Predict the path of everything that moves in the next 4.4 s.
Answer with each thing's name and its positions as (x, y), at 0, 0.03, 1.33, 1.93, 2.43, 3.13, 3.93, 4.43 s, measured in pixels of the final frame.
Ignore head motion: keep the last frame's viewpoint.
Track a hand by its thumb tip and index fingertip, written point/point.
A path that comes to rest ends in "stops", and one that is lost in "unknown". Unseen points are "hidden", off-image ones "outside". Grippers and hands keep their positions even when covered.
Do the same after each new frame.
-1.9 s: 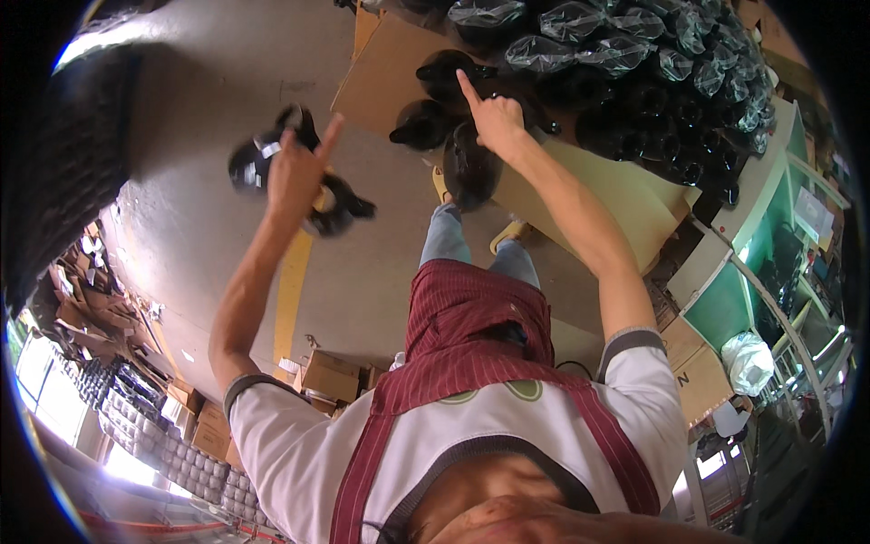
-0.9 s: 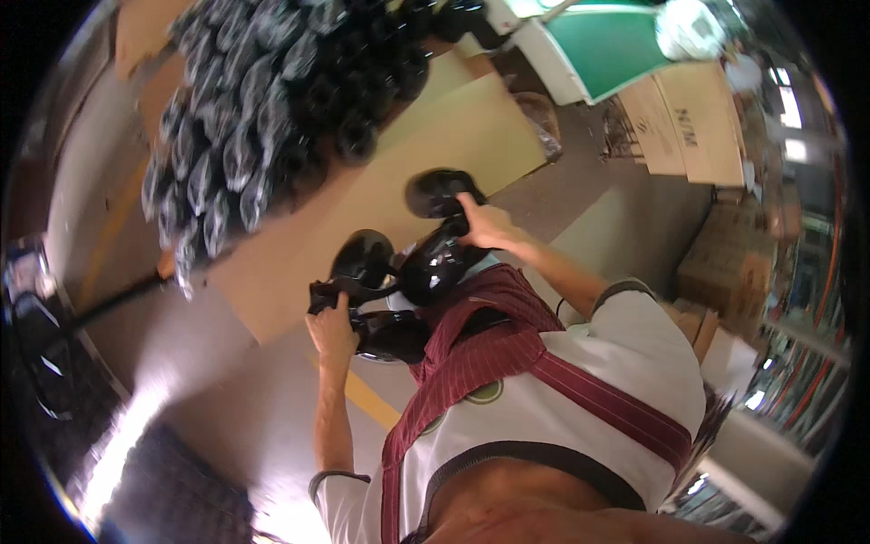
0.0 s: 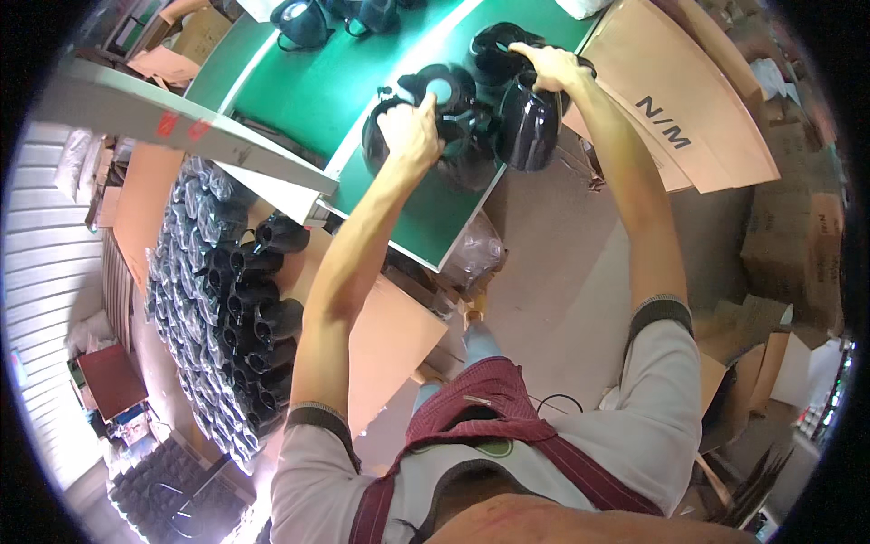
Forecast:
bunch of black plastic jugs: (428, 125) (431, 121) (434, 80) stops
bunch of black plastic jugs: (523, 95) (520, 94) (512, 57) stops
bunch of black plastic jugs: hidden hidden (258, 386) (270, 395) (281, 381) (298, 384) (378, 182) (380, 165)
bunch of black plastic jugs: hidden hidden (260, 325) (269, 309) (296, 340) (374, 373) (492, 162) (500, 153)
left hand: (438, 149)/(431, 103) (442, 134)/(433, 89) (306, 384)/(292, 382) (281, 400)/(247, 398) (278, 378)/(252, 360) (307, 398)/(286, 383) (387, 193)/(360, 145) (391, 187)/(336, 146)
right hand: (540, 93)/(514, 50) (535, 84)/(508, 44) (351, 264)/(329, 249) (282, 298)/(242, 310) (295, 338)/(274, 338) (402, 388)/(377, 352) (507, 178)/(464, 139) (518, 170)/(508, 105)

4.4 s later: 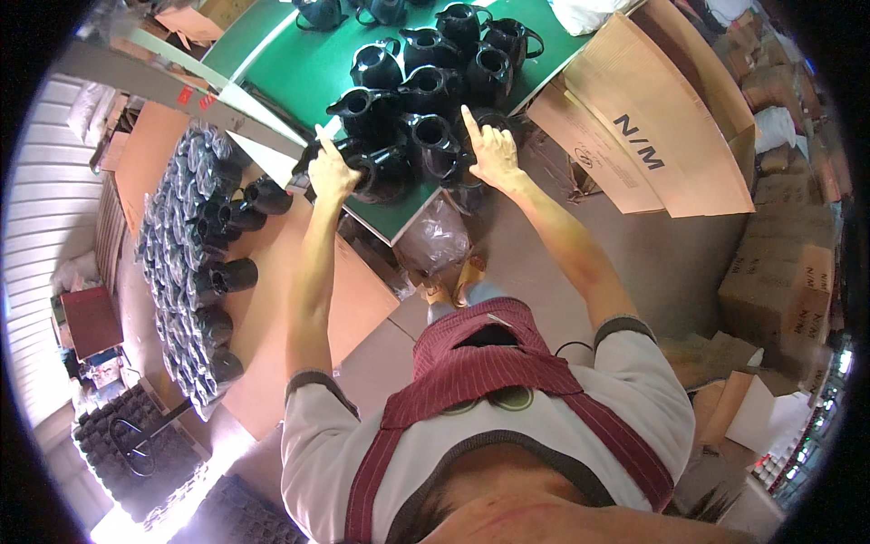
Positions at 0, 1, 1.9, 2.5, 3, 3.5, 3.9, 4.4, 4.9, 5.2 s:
bunch of black plastic jugs: (455, 147) (606, 73) outside hidden hidden hidden hidden hidden hidden hidden
black plastic jug shell: hidden hidden hidden hidden hidden hidden hidden (433, 1) (425, 32) outside
silvered glass flask liner: hidden hidden hidden (597, 70) (660, 34) (643, 6) outside outside (528, 1) (515, 1)
white silicone ring: hidden hidden hidden hidden hidden outside outside (537, 1) (505, 6) (484, 6)
left hand: (358, 167)/(315, 126) (399, 202)/(388, 210) (489, 37)/(506, 18) outside outside outside outside outside (429, 61)/(415, 21) outside
right hand: (473, 164)/(466, 105) (612, 93)/(606, 33) (571, 7)/outside (578, 67)/(575, 56) (652, 51)/(665, 36) (659, 21)/(640, 17) outside (589, 2)/(561, 5) outside/(532, 3) outside/(513, 4)

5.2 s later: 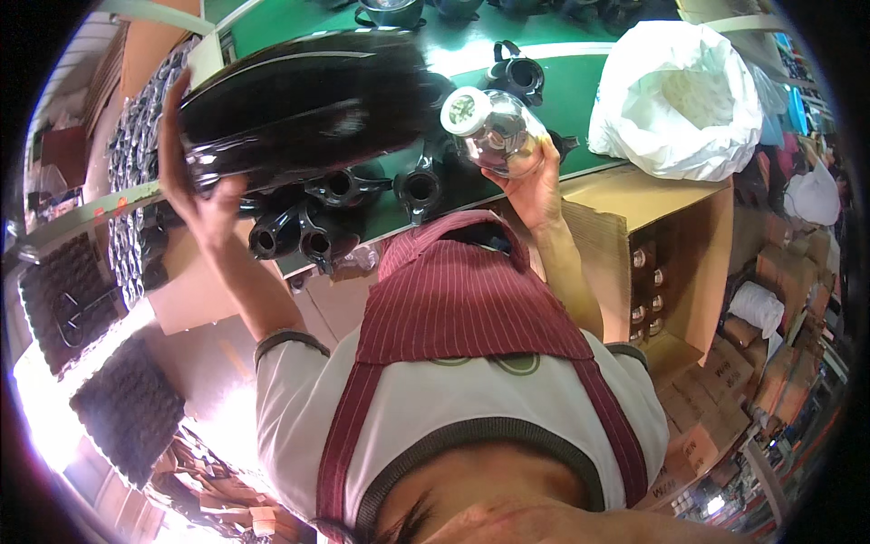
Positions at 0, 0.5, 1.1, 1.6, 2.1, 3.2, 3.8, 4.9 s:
black plastic jug shell: (306, 112) (383, 144) (321, 34) (325, 29) (339, 19) stops
silvered glass flask liner: (499, 133) (436, 130) (363, 58) (324, 25) (335, 14) stops
silvered glass flask liner: hidden hidden hidden hidden hidden hidden (626, 211) (461, 120)
white silicone ring: hidden hidden hidden hidden hidden (658, 103) (553, 95) (415, 95)
white silicone ring: hidden hidden hidden hidden hidden hidden (576, 120) (313, 138)
left hand: (245, 176)/(189, 76) (417, 193)/(409, 68) (267, 76)/(271, 59) (288, 145)/(289, 133) (509, 66)/(520, 52) (668, 101)/(661, 100) (549, 96)/(550, 80) (315, 118)/(322, 101)
right hand: (551, 137)/(511, 119) (528, 124)/(482, 114) (373, 58)/(385, 27) (345, 33)/(339, 28) (545, 96)/(550, 89) (591, 235)/(604, 217) (627, 256)/(675, 210) (488, 150)/(485, 107)

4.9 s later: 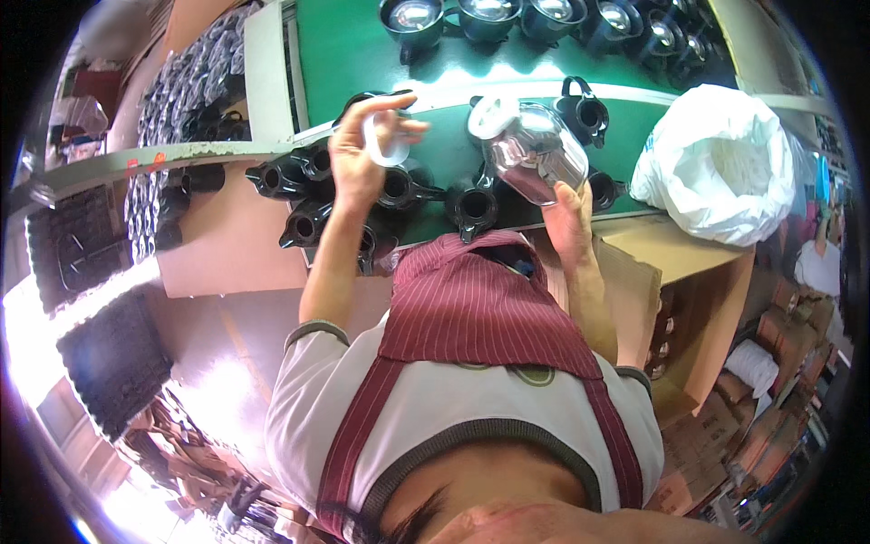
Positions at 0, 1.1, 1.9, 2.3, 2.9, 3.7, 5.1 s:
black plastic jug shell: (364, 114) (442, 163) (450, 79) (460, 87) (382, 24) outside outside
silvered glass flask liner: (534, 150) (459, 153) (422, 86) (436, 91) (385, 14) outside outside
white silicone ring: (386, 137) (376, 214) (350, 163) (343, 161) (316, 107) (400, 155) (638, 213)
left hand: (393, 117)/(402, 101) (397, 218)/(410, 112) (373, 153)/(340, 39) (364, 151)/(364, 29) (332, 78)/(302, 48) (394, 149)/(403, 140) (637, 202)/(638, 192)
right hand: (559, 187)/(556, 141) (534, 163)/(500, 152) (508, 123)/(483, 82) (510, 97)/(483, 59) (456, 61)/(456, 27) outside (705, 325)/(719, 327)

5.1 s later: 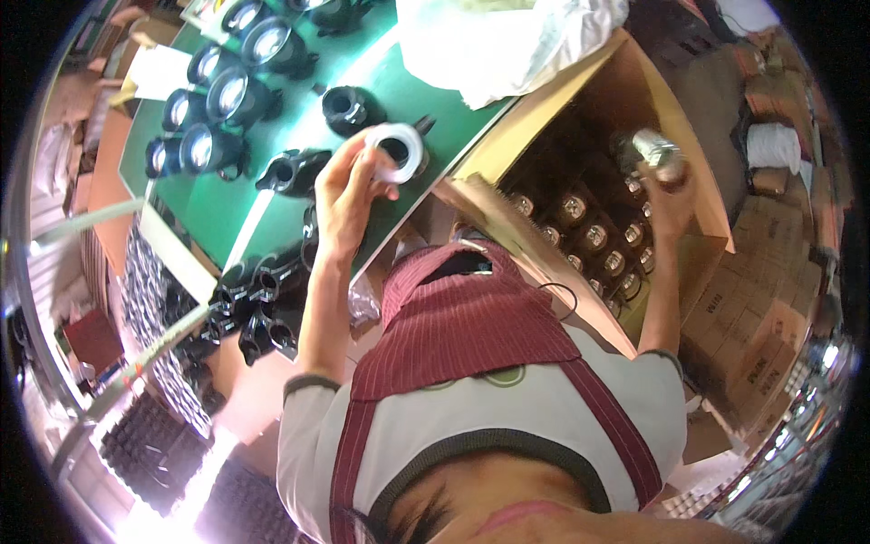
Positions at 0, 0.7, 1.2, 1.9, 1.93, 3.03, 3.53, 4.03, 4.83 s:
black plastic jug shell: (296, 173) (296, 173) (296, 173) (296, 173) (300, 164) (177, 278) (186, 206) (193, 186) (196, 179)
silvered glass flask liner: (655, 154) (352, 191) (304, 228) (383, 185) (382, 182) (282, 198) (223, 192) (186, 190) (185, 178)
white silicone ring: (394, 152) (308, 214) (271, 225) (358, 163) (356, 161) hidden hidden hidden hidden
left hand: (371, 151)/(383, 134) (277, 215)/(286, 187) (256, 261)/(241, 221) (312, 178)/(265, 138) (310, 175)/(269, 139) (205, 323)/(147, 248) (185, 253)/(174, 240) (230, 274)/(224, 265) (305, 106)/(310, 95)
right hand: (652, 165)/(672, 153) (415, 173)/(384, 154) (356, 188)/(322, 202) (437, 171)/(407, 161) (436, 169)/(408, 157) (336, 154)/(317, 161) (208, 207)/(198, 178) (206, 191)/(205, 187) (361, 139)/(354, 123)

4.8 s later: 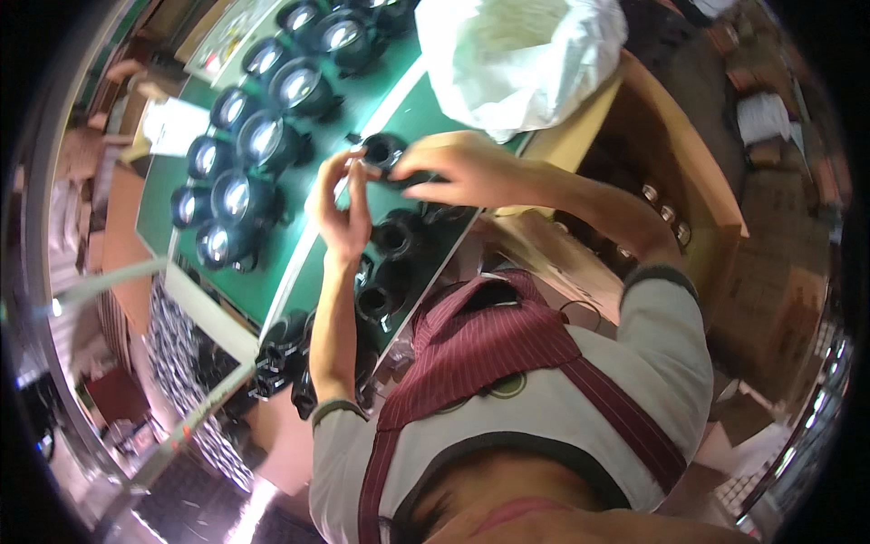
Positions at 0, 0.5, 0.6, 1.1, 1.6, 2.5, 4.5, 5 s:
black plastic jug shell: hidden hidden hidden hidden hidden hidden (281, 351) (229, 288)
silvered glass flask liner: hidden (567, 117) (567, 117) (585, 114) (529, 201) (354, 299) (329, 295) (230, 273)
white silicone ring: hidden hidden hidden (482, 38) (427, 140) (336, 270) hidden hidden
white silicone ring: hidden hidden hidden hidden hidden (292, 337) (218, 355) (206, 344)
left hand: (354, 167)/(356, 155) (476, 47)/(471, 43) (481, 41)/(478, 36) (483, 27)/(477, 26) (429, 157)/(414, 132) (279, 343)/(281, 333) (307, 401)/(233, 351) (228, 343)/(208, 326)
right hand: (415, 195)/(404, 180) (614, 195)/(617, 191) (597, 172)/(603, 166) (559, 119)/(577, 103) (569, 216)/(571, 169) (404, 262)/(359, 263) (386, 271)/(365, 262) (268, 289)/(251, 258)

